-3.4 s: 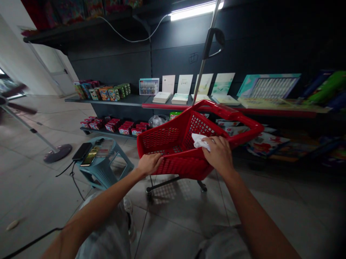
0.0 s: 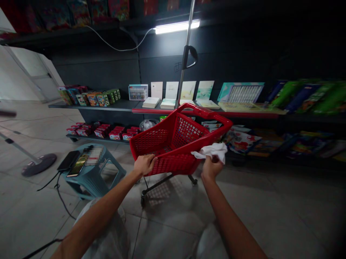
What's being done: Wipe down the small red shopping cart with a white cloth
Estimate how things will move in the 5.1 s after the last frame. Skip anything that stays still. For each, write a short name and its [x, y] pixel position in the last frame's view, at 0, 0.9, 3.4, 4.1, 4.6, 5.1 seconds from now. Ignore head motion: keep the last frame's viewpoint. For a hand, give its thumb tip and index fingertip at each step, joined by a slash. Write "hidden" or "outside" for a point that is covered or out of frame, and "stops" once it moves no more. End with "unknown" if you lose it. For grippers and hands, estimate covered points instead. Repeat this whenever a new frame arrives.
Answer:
white cloth: [212, 151] [172, 149] [162, 166] [169, 167] [174, 168] [182, 166]
right hand: [209, 153]/[215, 148] [162, 156]/[159, 154] [155, 167]/[156, 164] unknown

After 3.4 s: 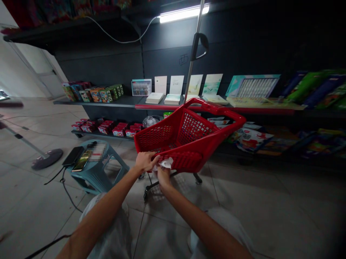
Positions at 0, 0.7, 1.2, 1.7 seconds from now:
white cloth: [165, 164] [172, 165] [177, 166] [186, 164]

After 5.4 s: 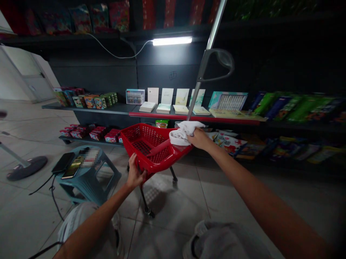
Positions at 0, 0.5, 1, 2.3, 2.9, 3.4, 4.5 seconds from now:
small red shopping cart: [154, 146] [156, 145] [157, 143] [158, 142] [154, 144] [151, 148] [147, 155]
white cloth: [184, 132] [160, 137] [140, 141] [142, 151] [180, 138] [183, 137] [175, 146]
left hand: [147, 169]/[136, 155] [145, 164]/[134, 151] [153, 165]/[151, 157] [140, 154]/[140, 155] [127, 151]/[130, 156] [123, 152]/[128, 155] [126, 156]/[131, 152]

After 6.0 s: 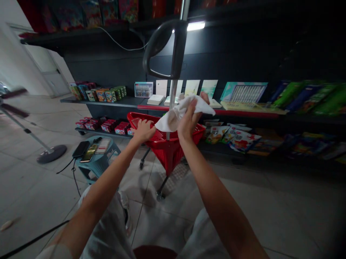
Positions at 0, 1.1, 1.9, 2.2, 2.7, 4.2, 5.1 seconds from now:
small red shopping cart: [167, 140] hidden [168, 137] [167, 137] [164, 135] [163, 134] [161, 135]
white cloth: [181, 114] [150, 121] [166, 138] [170, 143] [182, 145] [165, 141] [189, 146]
right hand: [186, 103]/[182, 93] [149, 118]/[149, 111] unknown

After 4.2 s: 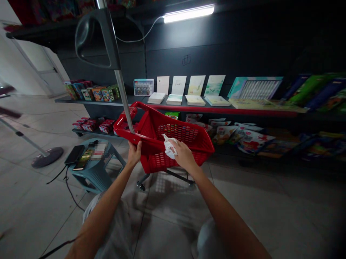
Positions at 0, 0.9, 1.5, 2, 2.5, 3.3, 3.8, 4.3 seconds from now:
white cloth: [170, 147] [198, 151] [184, 147] [179, 147] [202, 152] [168, 146] [202, 152] [188, 150]
left hand: [140, 141]/[134, 138] [139, 142]/[135, 137] [139, 142]/[135, 137] [139, 142]/[135, 137] [139, 143]/[136, 140] [141, 144]/[137, 143] stops
right hand: [174, 149]/[167, 140] [202, 155]/[196, 144] [186, 153]/[183, 142] [181, 150]/[178, 141] [203, 151]/[201, 144] [170, 149]/[167, 141] [204, 150]/[200, 145] [190, 150]/[187, 145]

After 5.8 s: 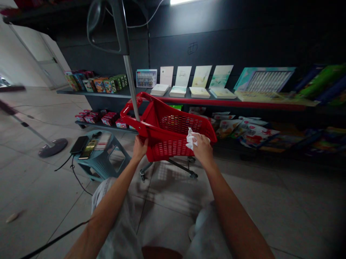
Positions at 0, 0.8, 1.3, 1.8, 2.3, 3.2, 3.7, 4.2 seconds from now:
white cloth: [191, 139] [184, 138] [210, 146] [192, 147] [165, 151] [160, 156] [192, 154] [151, 166]
left hand: [147, 139]/[143, 137] [148, 138]/[142, 137] [146, 139]/[141, 137] [153, 144]/[150, 140] [155, 144]/[150, 139] [155, 142]/[149, 138] [153, 140]/[147, 138] [153, 140]/[148, 137]
right hand: [194, 139]/[191, 135] [186, 138]/[184, 135] [213, 144]/[209, 139] [192, 145]/[198, 146] [161, 152]/[167, 147] [160, 154]/[164, 153] [191, 150]/[192, 150] [153, 165]/[156, 163]

